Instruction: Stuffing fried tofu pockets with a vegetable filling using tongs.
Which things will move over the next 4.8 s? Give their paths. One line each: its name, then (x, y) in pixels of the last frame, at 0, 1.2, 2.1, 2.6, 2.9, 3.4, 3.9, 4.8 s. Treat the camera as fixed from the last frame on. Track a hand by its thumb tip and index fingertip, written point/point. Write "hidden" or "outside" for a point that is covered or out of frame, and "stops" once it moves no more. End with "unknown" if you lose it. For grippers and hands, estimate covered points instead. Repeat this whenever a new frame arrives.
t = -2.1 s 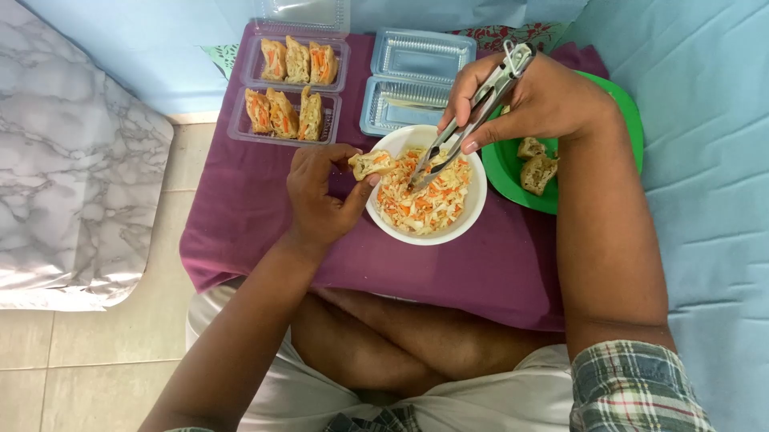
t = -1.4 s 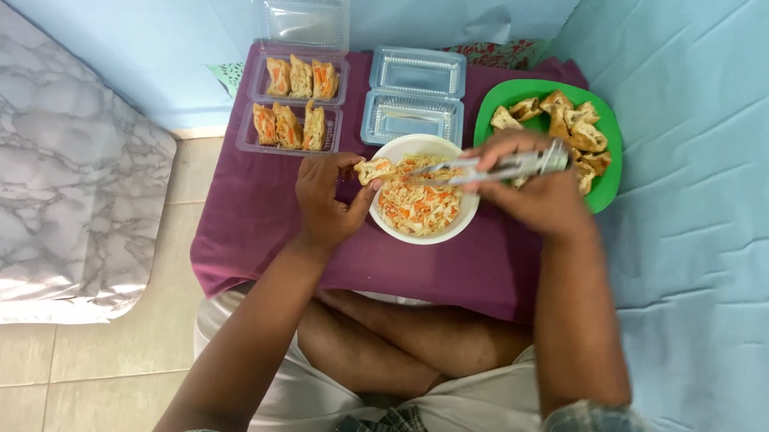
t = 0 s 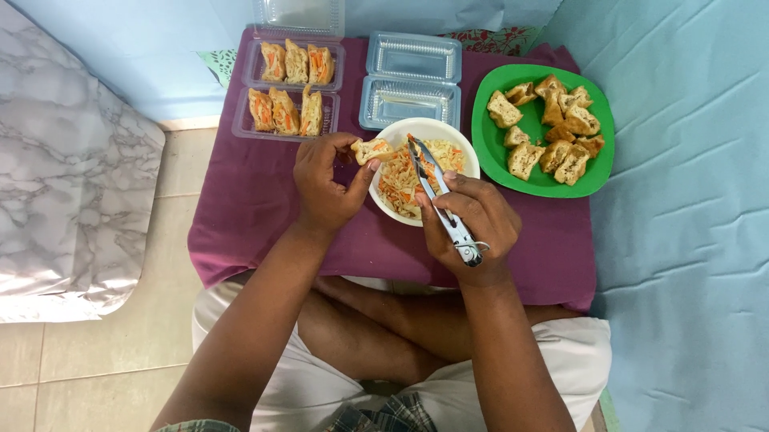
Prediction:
metal tongs: (442, 202) (449, 101) (453, 100) (453, 94) (479, 133) (484, 144) (484, 143) (502, 132)
fried tofu pocket: (374, 150) (370, 144) (364, 145) (366, 148) (355, 152) stops
right hand: (426, 191)/(439, 206) (455, 126)/(450, 102) (461, 127)/(452, 104) (458, 123)/(458, 92) (466, 151)/(484, 130) (481, 155)/(501, 141) (478, 153)/(500, 139) (504, 131)/(518, 119)

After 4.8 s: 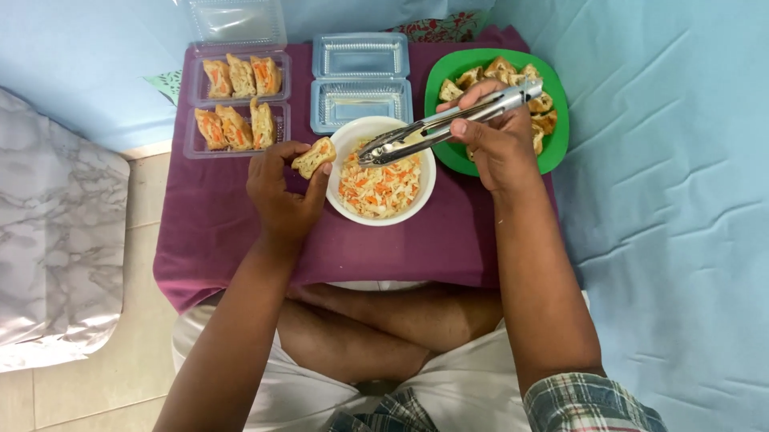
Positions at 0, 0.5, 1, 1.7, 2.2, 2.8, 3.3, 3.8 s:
metal tongs: (452, 122) (465, 120) (466, 112) (453, 93) (437, 114) (430, 130) (433, 127) (433, 124)
right hand: (454, 122)/(466, 108) (483, 111)/(491, 97) (481, 100)/(490, 86) (454, 107)/(457, 74) (443, 140)/(439, 103) (428, 149)/(431, 120) (428, 143)/(434, 115) (429, 143)/(436, 114)

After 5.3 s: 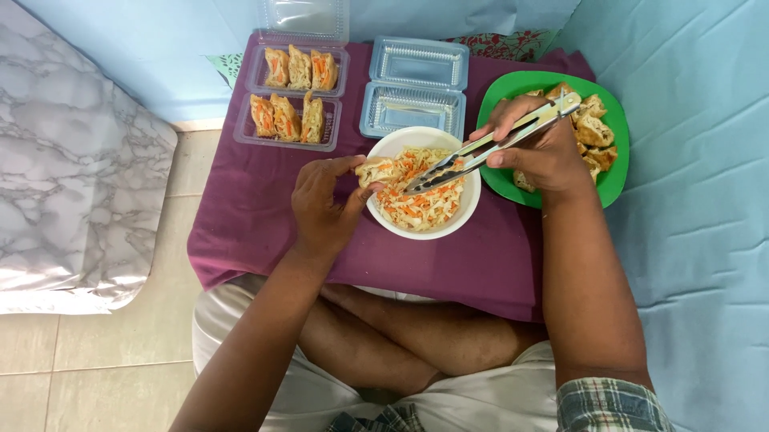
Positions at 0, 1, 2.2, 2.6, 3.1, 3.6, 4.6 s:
metal tongs: (491, 145) (477, 145) (477, 139) (472, 141) (473, 139) (486, 133) (504, 118)
right hand: (484, 165)/(499, 140) (473, 158)/(492, 139) (470, 154)/(486, 132) (466, 155)/(484, 133) (467, 153)/(486, 132) (480, 147)/(499, 124) (505, 126)/(515, 61)

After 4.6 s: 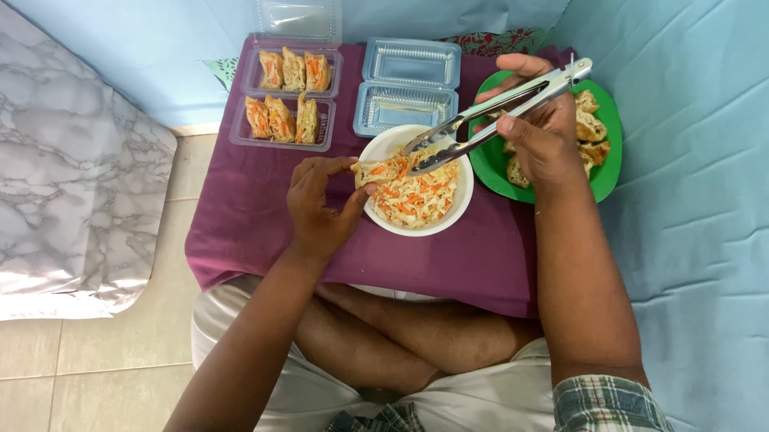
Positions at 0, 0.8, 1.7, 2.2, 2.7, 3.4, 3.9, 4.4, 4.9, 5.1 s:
metal tongs: (496, 116) (483, 136) (496, 120) (486, 133) (487, 134) (498, 118) (495, 127) (499, 125) (491, 134) (489, 135)
right hand: (498, 124)/(506, 60) (473, 161)/(472, 99) (492, 134)/(505, 90) (481, 154)/(484, 109) (478, 158)/(481, 118) (494, 130)/(506, 90) (483, 146)/(490, 105) (489, 144)/(500, 107) (478, 154)/(485, 114) (475, 158)/(482, 118)

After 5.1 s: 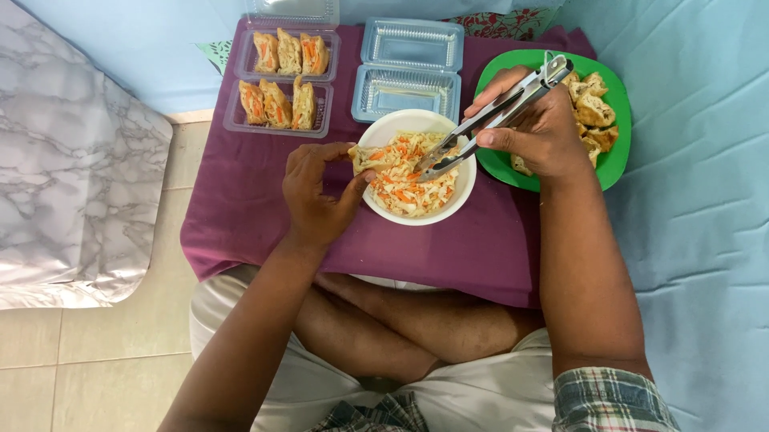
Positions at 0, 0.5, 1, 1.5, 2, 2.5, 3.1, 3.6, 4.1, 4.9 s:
metal tongs: (494, 120) (496, 115) (508, 101) (471, 118) (472, 116) (507, 88) (500, 92) (510, 92) (486, 102) (495, 100)
right hand: (478, 145)/(487, 103) (481, 139)/(490, 99) (505, 112)/(531, 79) (466, 135)/(486, 102) (467, 133)/(486, 100) (508, 90)/(528, 17) (478, 109)/(503, 42) (502, 98)/(524, 30) (470, 117)/(482, 68) (486, 113)/(502, 56)

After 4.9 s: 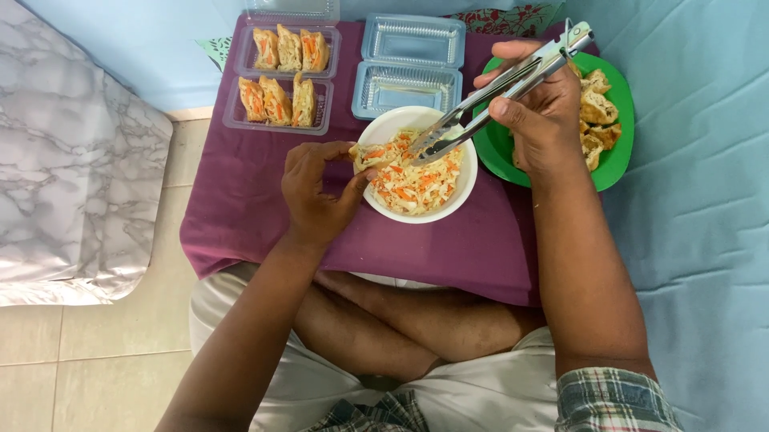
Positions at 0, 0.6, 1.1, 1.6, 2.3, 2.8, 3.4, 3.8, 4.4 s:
metal tongs: (499, 96) (491, 101) (503, 95) (497, 98) (471, 115) (496, 96) (477, 113) stops
right hand: (489, 109)/(506, 51) (477, 118)/(488, 60) (495, 105)/(511, 61) (492, 109)/(512, 70) (460, 135)/(481, 98) (492, 109)/(513, 61) (459, 130)/(472, 90) (465, 129)/(479, 89) (462, 131)/(480, 98)

